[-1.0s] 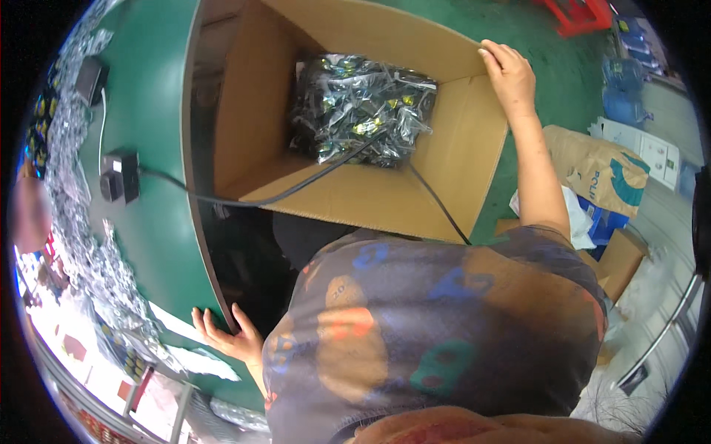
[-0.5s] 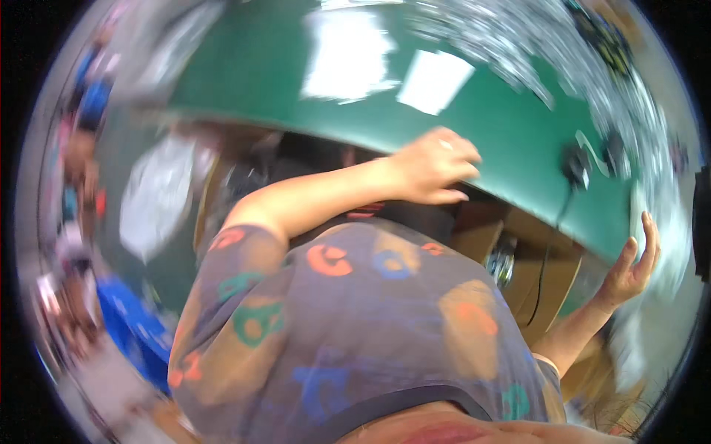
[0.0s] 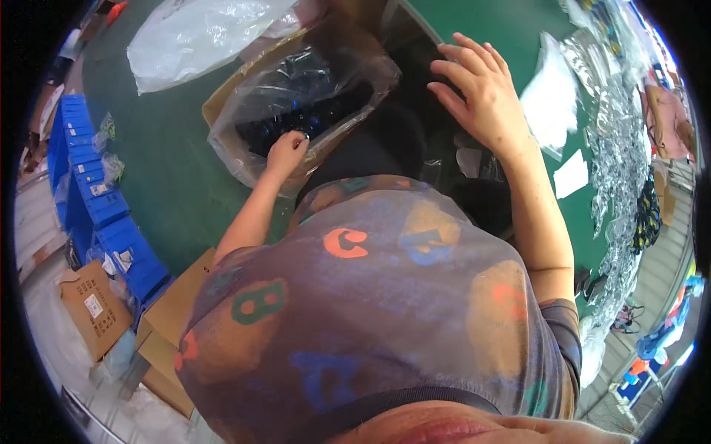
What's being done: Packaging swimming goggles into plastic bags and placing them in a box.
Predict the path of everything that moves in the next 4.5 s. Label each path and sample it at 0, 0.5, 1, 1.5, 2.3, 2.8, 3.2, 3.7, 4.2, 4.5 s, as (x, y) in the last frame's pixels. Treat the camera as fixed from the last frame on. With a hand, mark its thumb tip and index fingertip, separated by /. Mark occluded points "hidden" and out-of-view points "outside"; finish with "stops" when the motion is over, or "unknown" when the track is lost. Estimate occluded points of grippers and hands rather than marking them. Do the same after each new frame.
large clear plastic liner bag: (298, 109) (314, 107) (301, 112) stops
left hand: (310, 143)/(307, 141) (270, 49)/(263, 48) (288, 126)/(290, 129) (249, 107)/(248, 116) (281, 106)/(248, 133) (260, 114)/(245, 135) (261, 118)/(250, 135) (283, 103)/(251, 121) (284, 106)/(251, 120) (274, 108)/(241, 121)
right hand: (440, 88)/(439, 66) (422, 70)/(419, 57) (424, 69)/(421, 58) (425, 70)/(424, 59) (427, 68)/(431, 65) (426, 66)/(429, 63) unknown

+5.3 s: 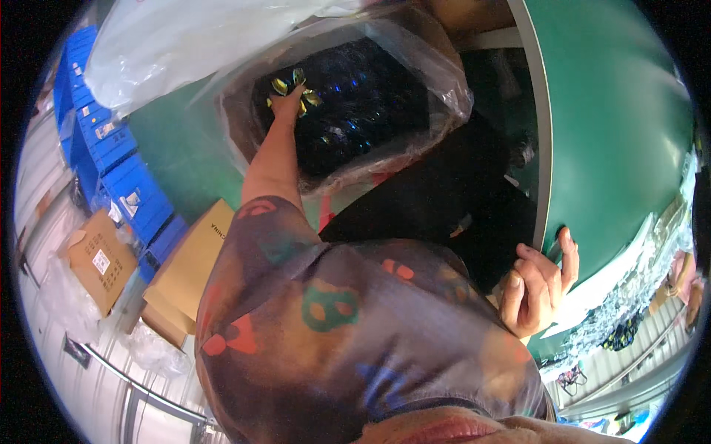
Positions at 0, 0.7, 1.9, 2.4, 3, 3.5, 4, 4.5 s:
bunch of black swimming goggles: (293, 93) (321, 142) (676, 157) stops
bunch of black swimming goggles: hidden hidden hidden hidden (363, 60) (356, 60) (349, 60) (341, 61)
left hand: (299, 87)/(272, 92) (249, 206)/(342, 105) (322, 142)/(325, 137) (375, 65)/(362, 67) (391, 51)/(364, 51) (405, 49)/(376, 47) (404, 44)/(376, 42) (377, 64)/(357, 54)
right hand: (515, 269)/(517, 263) (499, 263)/(514, 254) (502, 253)/(511, 247) (501, 257)/(511, 251) (500, 271)/(503, 270) (510, 269)/(512, 271) (510, 272)/(515, 272) (501, 271)/(510, 268)

